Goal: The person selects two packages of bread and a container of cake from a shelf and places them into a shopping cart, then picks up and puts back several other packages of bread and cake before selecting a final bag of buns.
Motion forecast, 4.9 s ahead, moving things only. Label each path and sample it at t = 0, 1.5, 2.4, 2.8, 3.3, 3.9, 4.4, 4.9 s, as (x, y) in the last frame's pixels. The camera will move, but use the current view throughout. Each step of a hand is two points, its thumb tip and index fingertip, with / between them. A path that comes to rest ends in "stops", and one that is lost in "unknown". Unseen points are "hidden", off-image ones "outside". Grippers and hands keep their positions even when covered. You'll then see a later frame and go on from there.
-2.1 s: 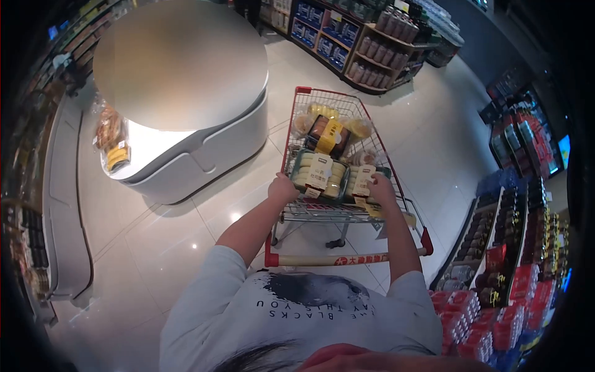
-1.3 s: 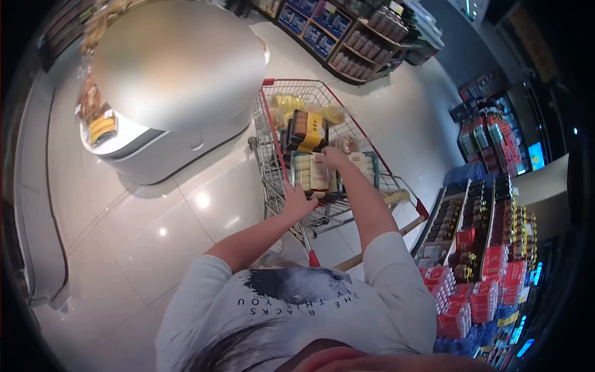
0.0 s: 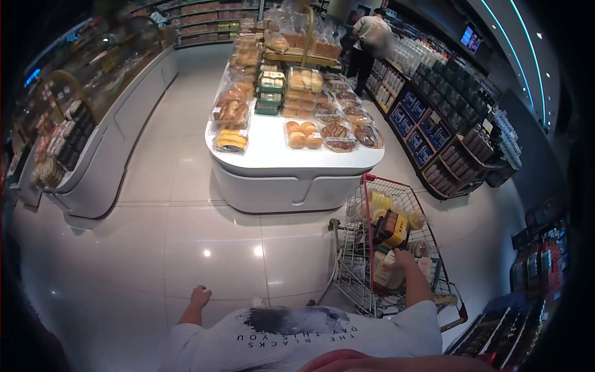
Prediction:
green box of yam toast bread: (388, 268) (276, 133) (268, 126) stops
green box of yam toast bread: (427, 271) (427, 271) (427, 271) (424, 271) (418, 277) (418, 278) (440, 248) (341, 147)
left hand: (210, 292)/(204, 288) (264, 141)/(266, 145) (263, 126)/(262, 132) (265, 131)/(261, 137) (283, 142)/(274, 148) (285, 146)/(276, 153) (288, 144)/(283, 149) (316, 125)/(321, 127)
right hand: (385, 272)/(396, 254) (324, 153)/(322, 160) (388, 211)/(386, 219) (424, 255)/(424, 267) (432, 264)/(439, 271) (430, 268)/(441, 272) (448, 233)/(460, 241) (361, 132)/(363, 139)

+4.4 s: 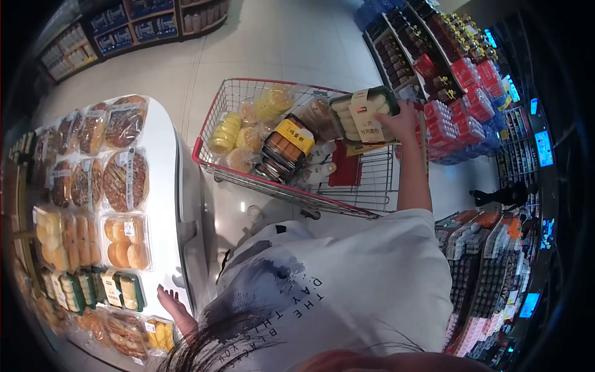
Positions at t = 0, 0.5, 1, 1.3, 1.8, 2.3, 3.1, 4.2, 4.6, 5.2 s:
green box of yam toast bread: (365, 117) (173, 244) (146, 286) (127, 288) (116, 283) (115, 294) stops
black egg cake box with yellow label: (290, 141) (290, 141) (290, 141) (290, 141) (290, 141) (290, 141) (290, 141) (292, 139) (301, 149) (162, 249)
left hand: (158, 287)/(161, 286) (166, 308)/(148, 275) (138, 325)/(133, 312) (121, 321)/(113, 315) (125, 321)/(120, 309) (131, 325)/(137, 318) (135, 315)/(141, 306) (203, 231)/(213, 230) (194, 243)/(204, 242) (170, 275)/(158, 253)
right hand: (378, 116)/(394, 106) (171, 228)/(178, 216) (133, 271)/(138, 272) (119, 266)/(121, 271) (94, 274)/(91, 259) (106, 289)/(111, 290) (127, 293)/(131, 291) (301, 142)/(298, 148) (316, 149)/(311, 149) (174, 255)/(168, 217)

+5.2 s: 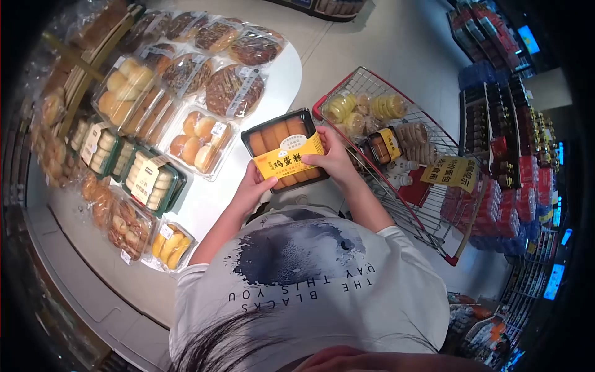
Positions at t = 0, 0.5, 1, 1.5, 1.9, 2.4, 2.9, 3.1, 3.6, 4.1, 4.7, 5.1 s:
red-trimmed wire shopping cart: (395, 158) (395, 158) (395, 158) (395, 158) (395, 158) (395, 158) (393, 149) (394, 150) (390, 144) (389, 149) (389, 160) (388, 162)
black egg cake box with yellow label: (285, 152) (200, 183) (203, 194) (192, 211) (193, 210) (186, 215) (214, 208) (214, 208) (203, 211) (211, 216) (380, 118) (387, 114)
left hand: (274, 179)/(266, 156) (199, 202)/(192, 189) (199, 206)/(208, 203) (198, 233)/(199, 237) (205, 233)/(199, 233) (207, 224)/(188, 226) (332, 168)/(317, 153) (331, 171)/(315, 159) (201, 215)/(208, 217) (208, 225)/(208, 226) (362, 118)/(350, 118) (379, 111)/(368, 113)
right hand: (304, 159)/(311, 129) (219, 179)/(222, 159) (213, 183)/(215, 181) (205, 206)/(204, 194) (213, 202)/(213, 192) (266, 154)/(267, 147) (474, 181)/(483, 176) (478, 191)/(486, 187) (469, 187)/(471, 190) (475, 200)/(472, 207) (479, 212)/(471, 220) (480, 213)/(471, 220)

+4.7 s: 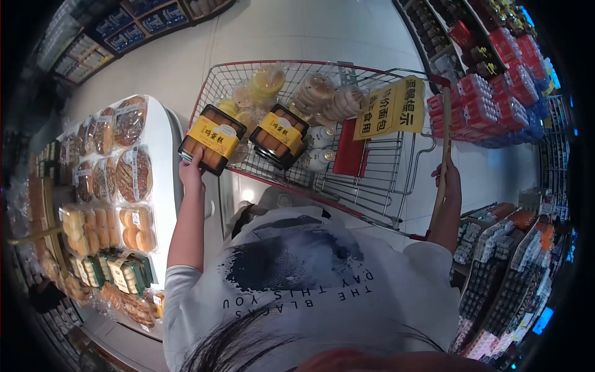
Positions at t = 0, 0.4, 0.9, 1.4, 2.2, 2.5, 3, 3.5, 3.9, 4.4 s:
red-trimmed wire shopping cart: (311, 135) (317, 125) (307, 108) (308, 111) (327, 175) (324, 210) (344, 229) (404, 284) (419, 299) (428, 323)
black egg cake box with yellow label: (213, 139) (241, 112) (288, 117) (279, 119) stops
left hand: (200, 151)/(195, 156) (228, 118)/(225, 123) (274, 117)/(266, 123) (235, 157)/(271, 154) outside (293, 356)/(285, 354) (348, 367)/(340, 364) (373, 327)/(365, 326) (391, 318)/(393, 315) (413, 322)/(413, 318)
right hand: (449, 152)/(440, 167) (449, 153)/(439, 168) (447, 150)/(437, 166) (447, 147)/(437, 164) (449, 149)/(438, 163) (445, 150)/(441, 159) (441, 147)/(434, 147) (430, 190)/(432, 178) (427, 222)/(430, 207) (405, 296)/(408, 287)

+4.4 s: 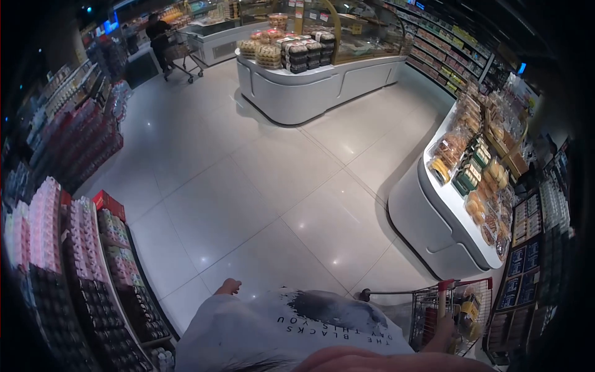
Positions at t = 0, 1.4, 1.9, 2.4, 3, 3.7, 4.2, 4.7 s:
red-trimmed wire shopping cart: (451, 316) (427, 241) (399, 201) (363, 166) (321, 156) (262, 137) (227, 119) (226, 124)
left hand: (240, 283)/(238, 287) (378, 206)/(385, 202) (345, 176)/(348, 172) (311, 137)/(314, 135) (277, 115)/(280, 113) (217, 119)/(219, 115) (179, 117)/(191, 118) (207, 128)/(215, 127)
right hand: (443, 315)/(446, 319) (372, 220)/(377, 221) (332, 191)/(339, 192) (297, 147)/(304, 150) (264, 123)/(269, 126) (207, 131)/(214, 131) (179, 124)/(187, 126) (200, 129)/(204, 133)

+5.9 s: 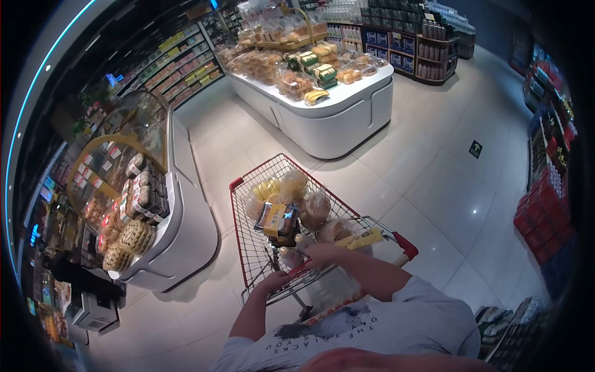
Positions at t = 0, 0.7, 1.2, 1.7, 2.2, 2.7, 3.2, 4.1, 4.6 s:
red-trimmed wire shopping cart: (296, 228) (257, 198) (244, 173) (235, 155) (224, 139) (221, 125) (223, 111) (221, 99) (219, 91)
left hand: (292, 278)/(290, 279) (262, 240)/(261, 244) (246, 210)/(246, 213) (235, 184)/(235, 189) (219, 166)/(219, 169) (213, 149)/(213, 153) (216, 133)/(215, 136) (212, 115)/(212, 118) (203, 102)/(202, 104)
right hand: (308, 268)/(311, 260) (319, 186)/(323, 185) (292, 160)/(295, 162) (276, 140)/(278, 141) (259, 129)/(261, 131) (249, 117)/(250, 119) (248, 103)/(250, 105) (243, 93)/(245, 95) (243, 86)/(247, 85)

